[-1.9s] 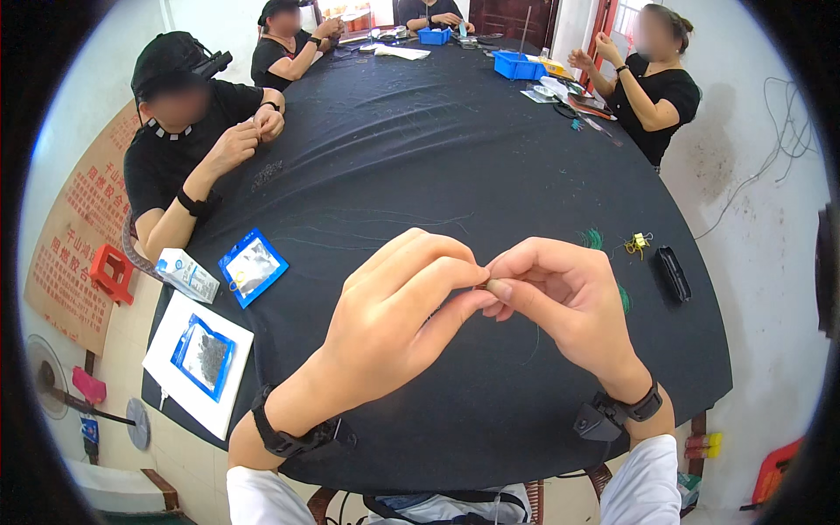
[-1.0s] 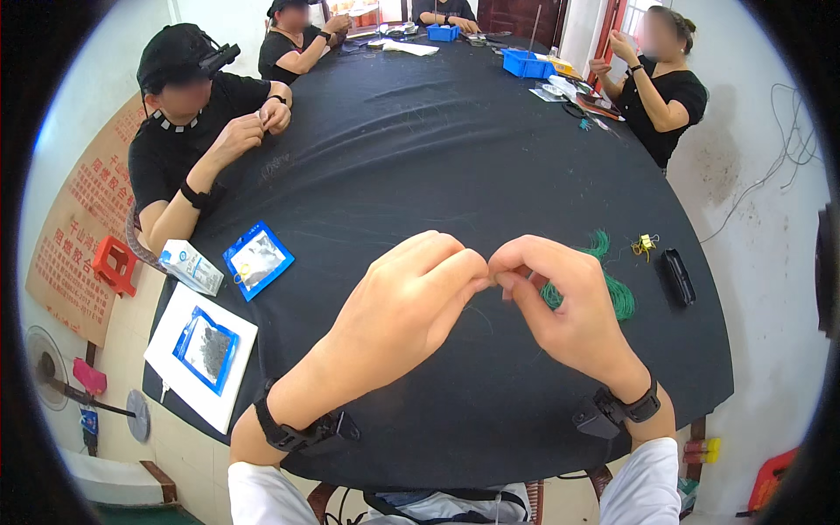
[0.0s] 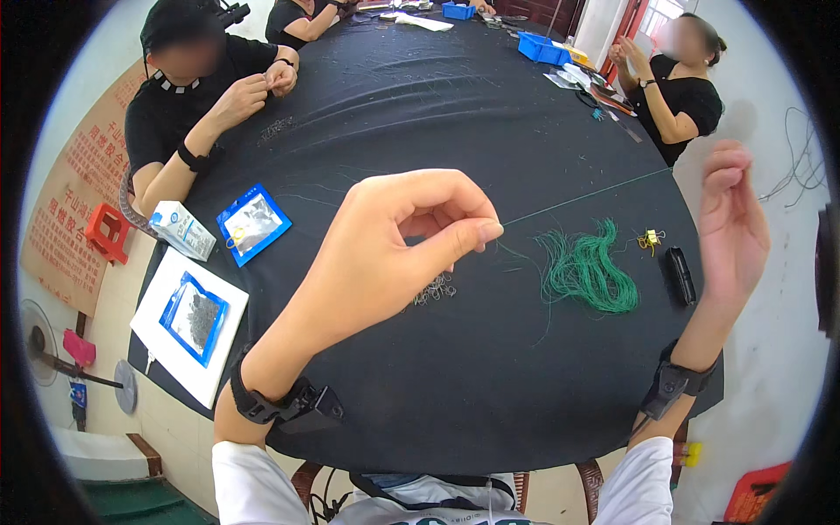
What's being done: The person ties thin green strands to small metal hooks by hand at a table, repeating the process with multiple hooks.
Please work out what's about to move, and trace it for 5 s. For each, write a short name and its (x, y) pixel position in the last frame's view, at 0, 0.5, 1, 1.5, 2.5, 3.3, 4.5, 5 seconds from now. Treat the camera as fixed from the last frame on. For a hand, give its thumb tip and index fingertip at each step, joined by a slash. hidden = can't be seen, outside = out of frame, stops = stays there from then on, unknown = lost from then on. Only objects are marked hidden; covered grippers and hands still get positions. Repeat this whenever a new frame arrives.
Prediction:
green strand with small hook: (591, 194) (605, 185) (485, 294) (482, 304) (484, 324) (482, 327) stops
left hand: (486, 230)/(487, 228) (486, 221)/(481, 225) (470, 293)/(468, 288) (467, 305)/(472, 297) (464, 322)/(467, 313) (467, 326)/(470, 319) (472, 325)/(477, 319) (470, 327)/(477, 316)
right hand: (756, 188)/(749, 153) (775, 185)/(770, 160) (586, 246)/(585, 212) (487, 316)/(481, 316) (495, 327)/(494, 322) (498, 329)/(495, 327) (495, 331)/(492, 330) (497, 329)/(480, 330)

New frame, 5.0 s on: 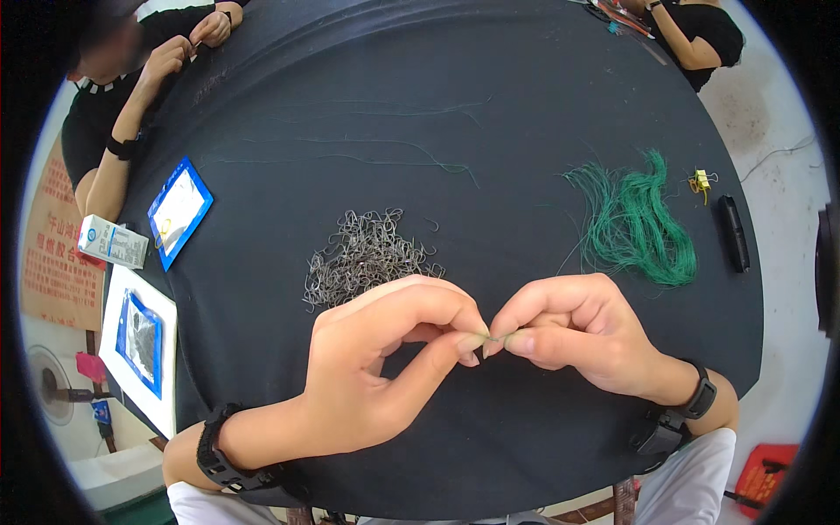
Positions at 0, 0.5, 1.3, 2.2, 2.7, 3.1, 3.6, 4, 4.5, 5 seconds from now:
green strand with small hook: (496, 339) (494, 335) (505, 330) (439, 172) (359, 77) stops
thin green strand: hidden hidden hidden hidden hidden hidden hidden hidden (561, 198) (503, 216)
left hand: (467, 338)/(477, 323) (461, 329)/(470, 317) (462, 323)/(469, 316) (347, 125)/(351, 124) (248, 99)/(251, 102) (236, 106)/(235, 106) (261, 101)/(251, 101) (359, 164)/(346, 152) (413, 224)/(409, 189) (485, 211)/(498, 196)
right hand: (513, 339)/(485, 341) (510, 338)/(474, 335) (519, 334)/(487, 329) (545, 243)/(542, 250) (492, 74)/(497, 78) (522, 80)/(523, 78) (580, 104)/(584, 107) (569, 176)/(571, 166) (542, 172)/(547, 163) (503, 171)/(468, 165)

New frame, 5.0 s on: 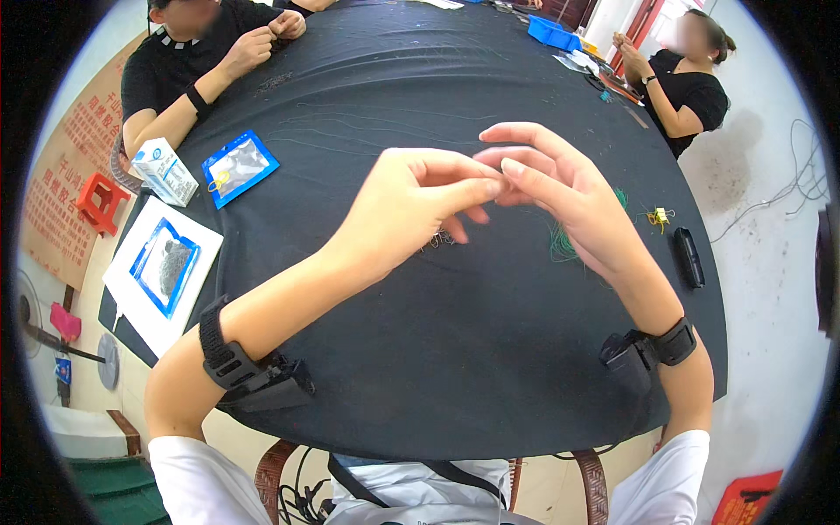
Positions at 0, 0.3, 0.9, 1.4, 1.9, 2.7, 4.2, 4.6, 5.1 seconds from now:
thin green strand: (504, 190) (484, 187) (467, 243) (470, 234) (478, 216) (480, 236) (490, 248) (492, 248) (485, 251)
small metal hook: hidden hidden hidden hidden (453, 225) (473, 234) (479, 243) (479, 245) (483, 251)
left hand: (495, 183)/(501, 185) (471, 173)/(476, 171) (435, 203)/(434, 193) (440, 227)/(429, 219) (441, 223)/(440, 212) (464, 239)/(463, 227) (464, 244)/(469, 237) (465, 248)/(471, 239) (469, 249)/(476, 238)
right hand: (507, 161)/(488, 162) (494, 205)/(478, 227) (488, 242)/(480, 257) (493, 235)/(482, 251) (505, 217)/(489, 233) (496, 238)/(484, 237) (507, 255)/(508, 262) (498, 235)/(501, 225) (491, 251)/(482, 264)

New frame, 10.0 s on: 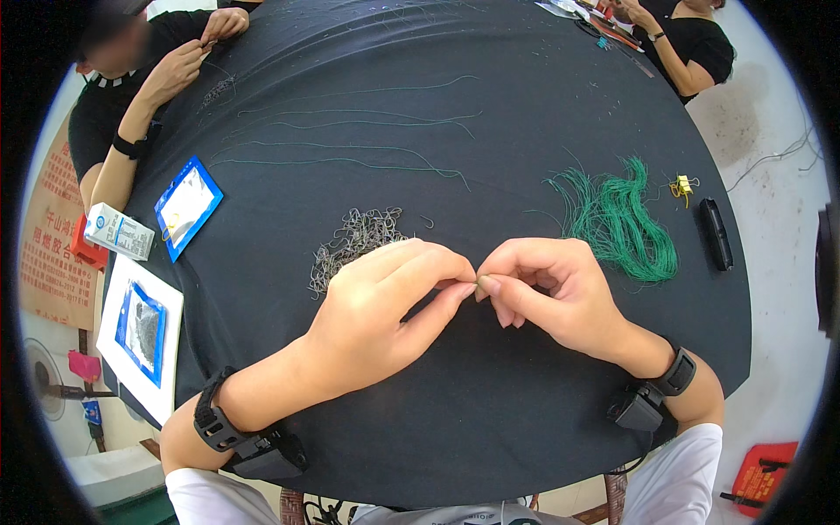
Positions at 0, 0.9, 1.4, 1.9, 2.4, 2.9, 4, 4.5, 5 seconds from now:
thin green strand: (478, 282) (458, 239) (344, 206) (409, 282) (411, 302) (502, 305) (513, 307) (522, 317) (522, 315)
small metal hook: (476, 282) (438, 234) (297, 105) (292, 95) (346, 115) (492, 309) (512, 321) stops
left hand: (453, 286)/(463, 273) (421, 236)/(427, 229) (277, 109)/(300, 109) (274, 98)/(299, 94) (330, 120)/(359, 116) (482, 299)/(487, 306) (496, 320)/(502, 323) (493, 317)/(498, 317) (490, 321)/(495, 318)
right hand: (491, 282)/(482, 292) (495, 256)/(476, 263) (457, 370)/(452, 357) (499, 385)/(476, 311) (504, 365)/(504, 356) (535, 334)/(533, 327) (551, 321)/(546, 303) (560, 315)/(544, 298) (559, 307)/(547, 301)

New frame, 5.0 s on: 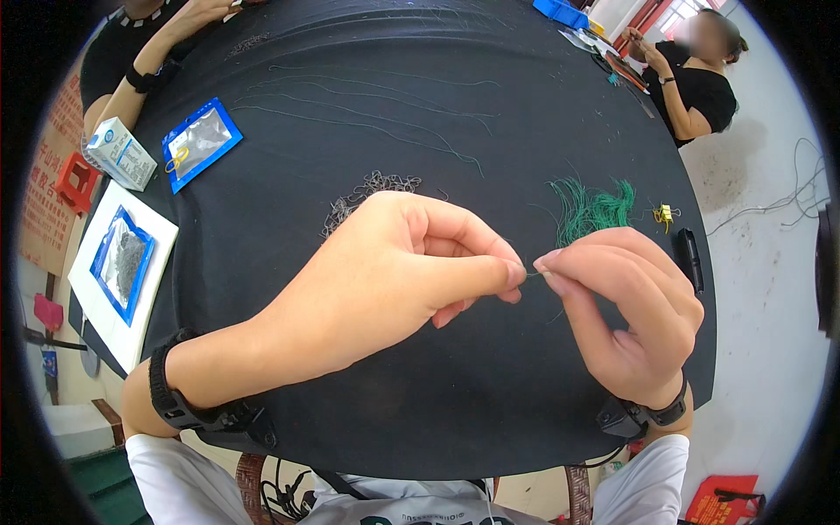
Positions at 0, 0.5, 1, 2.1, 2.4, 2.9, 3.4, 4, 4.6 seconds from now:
thin green strand: (537, 273) (556, 247) (551, 262) (540, 236) (527, 233) (560, 244) (552, 272) (553, 276) (532, 264)
small metal hook: (528, 274) (523, 246) (536, 258) (524, 231) (518, 228) (533, 238) (544, 272) (539, 273) (529, 261)
left hand: (511, 273)/(510, 277) (511, 248)/(509, 247) (489, 264)/(502, 250) (495, 238)/(504, 224) (483, 234)/(495, 226) (493, 247)/(502, 231) (496, 270)/(524, 254) (490, 276)/(515, 260) (504, 268)/(511, 252)
right hand: (565, 274)/(563, 258) (542, 280)/(532, 245) (584, 266)/(580, 262) (511, 262)/(489, 261) (507, 254)/(497, 212) (588, 232)/(565, 172) (572, 281)/(561, 272) (579, 261)/(563, 263) (553, 260)/(538, 260)

